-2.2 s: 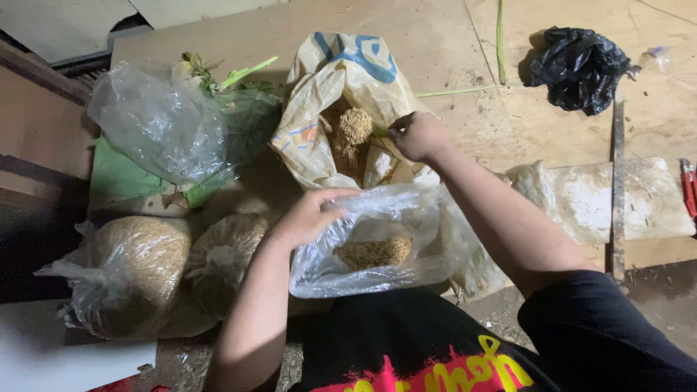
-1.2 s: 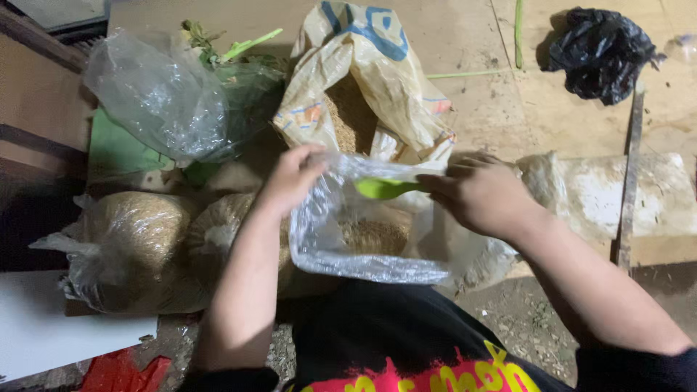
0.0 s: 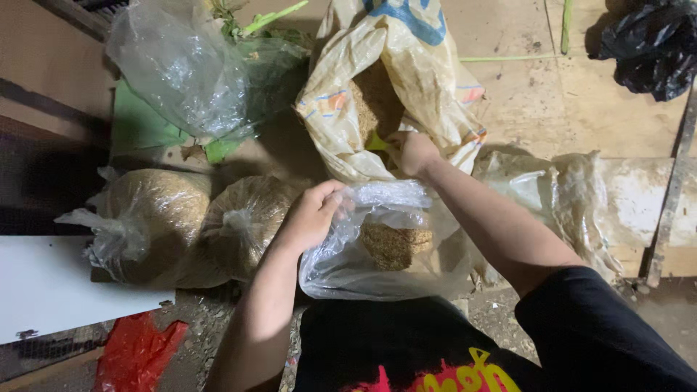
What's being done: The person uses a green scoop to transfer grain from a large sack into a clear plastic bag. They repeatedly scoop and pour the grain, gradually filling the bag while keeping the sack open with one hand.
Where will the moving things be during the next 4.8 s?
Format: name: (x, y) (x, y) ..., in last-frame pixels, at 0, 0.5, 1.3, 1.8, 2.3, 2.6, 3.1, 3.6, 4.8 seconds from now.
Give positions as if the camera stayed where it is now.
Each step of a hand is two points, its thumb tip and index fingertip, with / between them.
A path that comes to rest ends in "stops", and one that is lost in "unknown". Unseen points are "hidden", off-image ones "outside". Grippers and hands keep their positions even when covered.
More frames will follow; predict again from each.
green plastic scoop: (377, 143) (396, 115) (414, 191) (419, 122) (384, 139) (376, 128) (400, 108) (428, 165) (416, 98)
open clear plastic bag with some grain: (383, 240) (393, 236) (381, 213) (381, 231) (390, 246) (390, 243) (394, 236) (394, 220) (389, 234)
left hand: (342, 195)/(352, 193) (361, 206)/(353, 182) (339, 171)/(332, 153) (328, 188)/(324, 166) (357, 202)/(347, 164) (353, 197)/(345, 171) (364, 221)/(351, 178) (349, 163)/(348, 158) (369, 125)/(373, 108)
right hand: (389, 148)/(387, 138) (416, 126)/(415, 118) (454, 205)/(442, 194) (449, 136)/(449, 138) (391, 157)/(398, 158) (389, 136)/(392, 134) (420, 118)/(423, 115) (459, 182)/(454, 172) (432, 100)/(435, 111)

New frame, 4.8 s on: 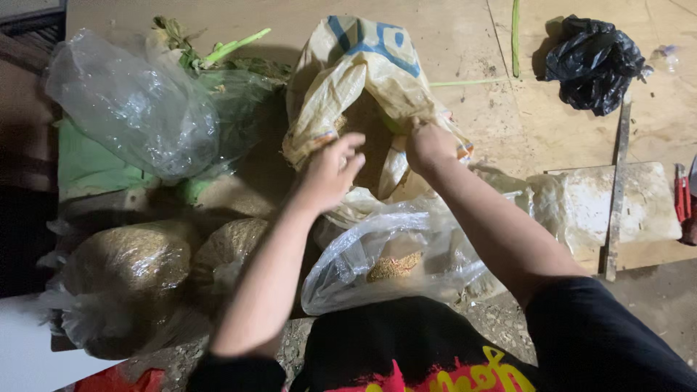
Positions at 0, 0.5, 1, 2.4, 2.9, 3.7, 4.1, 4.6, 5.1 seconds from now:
green plastic scoop: (399, 125) (375, 143) (372, 151) (431, 257) (446, 193) (366, 157) (361, 163) (391, 146) (453, 214)
open clear plastic bag with some grain: (387, 261) (387, 261) (387, 261) (405, 263) (395, 264) (378, 261) (378, 261) (394, 258) (394, 257)
cream woven grain sack with blue print: (366, 111) (370, 110) (369, 113) (418, 178) (418, 178) (358, 114) (360, 116) stops
left hand: (361, 160)/(362, 142) (345, 145)/(356, 119) (353, 143)/(359, 125) (401, 266)/(403, 251) (362, 251)/(358, 231) (329, 185)/(328, 168) (341, 181)/(339, 166) (382, 229)/(371, 206) (359, 216)/(355, 218)
right hand: (414, 128)/(417, 136) (385, 164)/(386, 163) (390, 163)/(385, 153) (474, 271)/(464, 260) (478, 213)/(466, 193) (378, 170)/(376, 161) (379, 175)/(377, 171) (416, 162)/(413, 156) (493, 237)/(483, 220)

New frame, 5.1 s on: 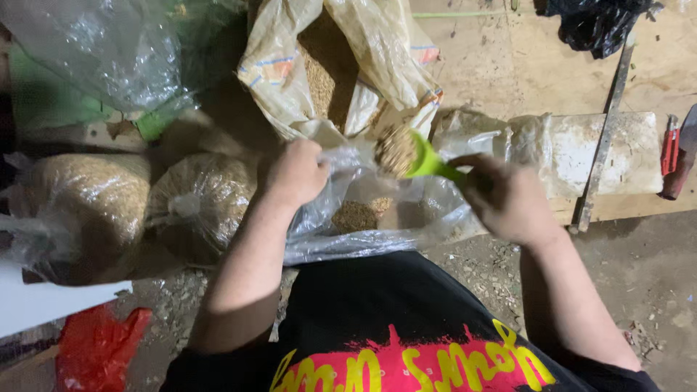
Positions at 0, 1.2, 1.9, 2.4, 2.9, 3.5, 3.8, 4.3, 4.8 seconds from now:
green plastic scoop: (423, 159) (342, 102) (339, 108) (354, 92) (392, 113) (377, 200) (405, 128) (358, 132) (358, 137)
open clear plastic bag with some grain: (365, 207) (359, 213) (359, 213) (359, 213) (370, 210) (357, 201) (355, 219) (345, 209) (345, 209)
cream woven grain sack with blue print: (340, 63) (340, 38) (351, 54) (356, 38) (342, 54) (342, 54) (342, 54) (332, 32) (343, 44)
left hand: (327, 162)/(323, 165) (319, 80)/(328, 48) (312, 95)/(319, 78) (324, 92)/(323, 70) (350, 185)/(349, 152) (319, 158)/(315, 128) (324, 195)/(328, 164) (326, 146)/(331, 125) (324, 162)/(328, 150)
right hand: (461, 184)/(453, 166) (352, 125)/(362, 120) (349, 129)/(352, 117) (371, 110)/(368, 95) (422, 138)/(418, 121) (433, 209)/(408, 194) (440, 166)/(435, 136) (381, 139)/(380, 139) (378, 142)/(372, 143)

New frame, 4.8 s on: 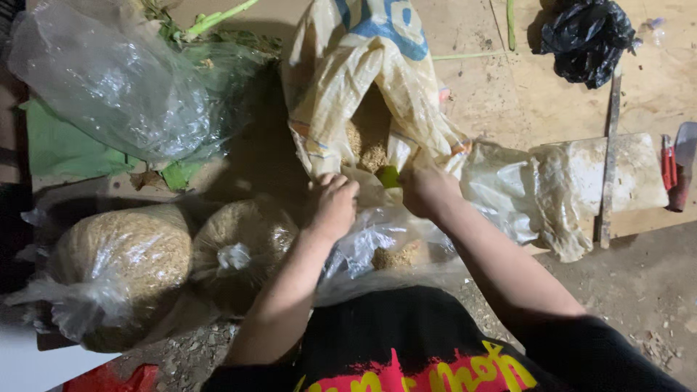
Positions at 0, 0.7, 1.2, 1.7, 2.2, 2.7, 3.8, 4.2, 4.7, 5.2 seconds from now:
green plastic scoop: (388, 176) (369, 141) (371, 142) (409, 139) (424, 233) (450, 175) (360, 145) (386, 136) (437, 179) (438, 171)
open clear plastic bag with some grain: (388, 253) (388, 253) (388, 253) (400, 248) (399, 241) (406, 250) (387, 252) (403, 246) stops
cream woven grain sack with blue print: (372, 91) (368, 95) (368, 99) (374, 103) (378, 115) (378, 115) (371, 103) (378, 98) stops
left hand: (353, 200)/(356, 188) (353, 208)/(363, 202) (376, 211)/(367, 199) (378, 212)/(381, 207) (365, 187)/(364, 182) (374, 216)/(369, 199) (382, 214)/(371, 197) (386, 226)/(378, 222) (370, 192)/(368, 192) (367, 199)/(365, 201)
right hand: (410, 181)/(401, 181) (380, 151)/(379, 151) (386, 159)/(383, 149) (435, 163)/(428, 151) (467, 248)/(460, 240) (483, 204)/(470, 187) (372, 159)/(367, 151) (408, 155)/(401, 145) (476, 198)/(458, 185) (481, 205)/(472, 196)

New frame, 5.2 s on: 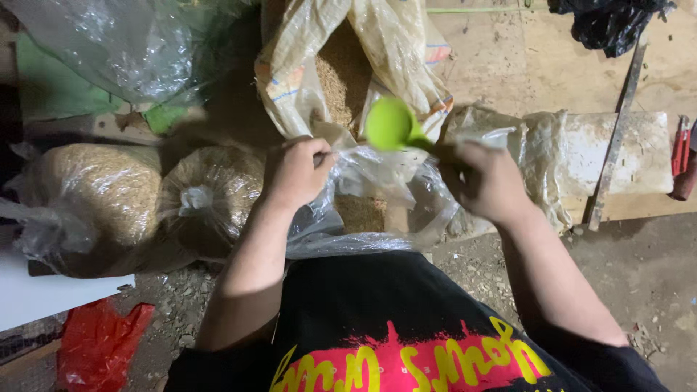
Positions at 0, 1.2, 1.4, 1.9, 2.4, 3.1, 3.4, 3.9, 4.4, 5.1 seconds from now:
green plastic scoop: (401, 130) (351, 114) (363, 103) (393, 125) (393, 90) (348, 102) (345, 125) (380, 101) (390, 188) (381, 127)
cream woven grain sack with blue print: (351, 63) (351, 63) (351, 63) (351, 63) (351, 63) (349, 49) (349, 48) (349, 59) stops
left hand: (332, 157)/(330, 160) (335, 169)/(333, 170) (332, 167)/(332, 168) (327, 130)/(329, 130) (328, 136)/(329, 136) (342, 167)/(332, 150) (348, 174)/(336, 152) (344, 176)/(339, 173) (322, 163)/(316, 160) (316, 164)/(307, 153)
right hand: (443, 168)/(434, 158) (361, 123)/(362, 123) (380, 113)/(379, 112) (427, 148)/(415, 133) (432, 123)/(426, 102) (361, 134)/(364, 109) (362, 139)/(360, 129) (405, 119)/(400, 110) (435, 210)/(422, 193) (408, 142)/(403, 133)

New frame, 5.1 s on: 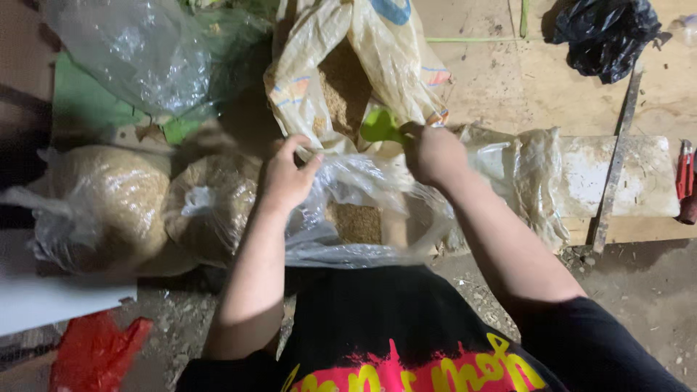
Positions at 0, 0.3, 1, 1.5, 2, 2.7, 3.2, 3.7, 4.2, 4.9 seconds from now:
green plastic scoop: (384, 127) (361, 131) (356, 121) (369, 112) (402, 142) (408, 133) (357, 124) (351, 116) (347, 120) (379, 113)
open clear plastic bag with some grain: (362, 212) (363, 214) (365, 231) (370, 224) (370, 213) (367, 230) (356, 227) stops
cream woven grain sack with blue print: (353, 68) (353, 68) (361, 63) (361, 60) (361, 60) (361, 60) (354, 54) (358, 62) (359, 59) (360, 54)
left hand: (320, 160)/(312, 150) (337, 153)/(332, 148) (338, 178)/(327, 160) (346, 195)/(332, 162) (330, 162)/(328, 160) (342, 182)/(333, 179) (344, 120)/(348, 101) (327, 122)/(324, 92) (322, 118)/(324, 91) (338, 158)/(329, 138)
right hand: (410, 142)/(405, 134) (381, 144)/(377, 141) (361, 134)/(365, 126) (383, 129)/(384, 121) (434, 165)/(427, 148) (436, 165)/(432, 143) (361, 150)/(369, 132) (356, 135)/(364, 122) (357, 138)/(360, 128) (410, 138)/(401, 125)

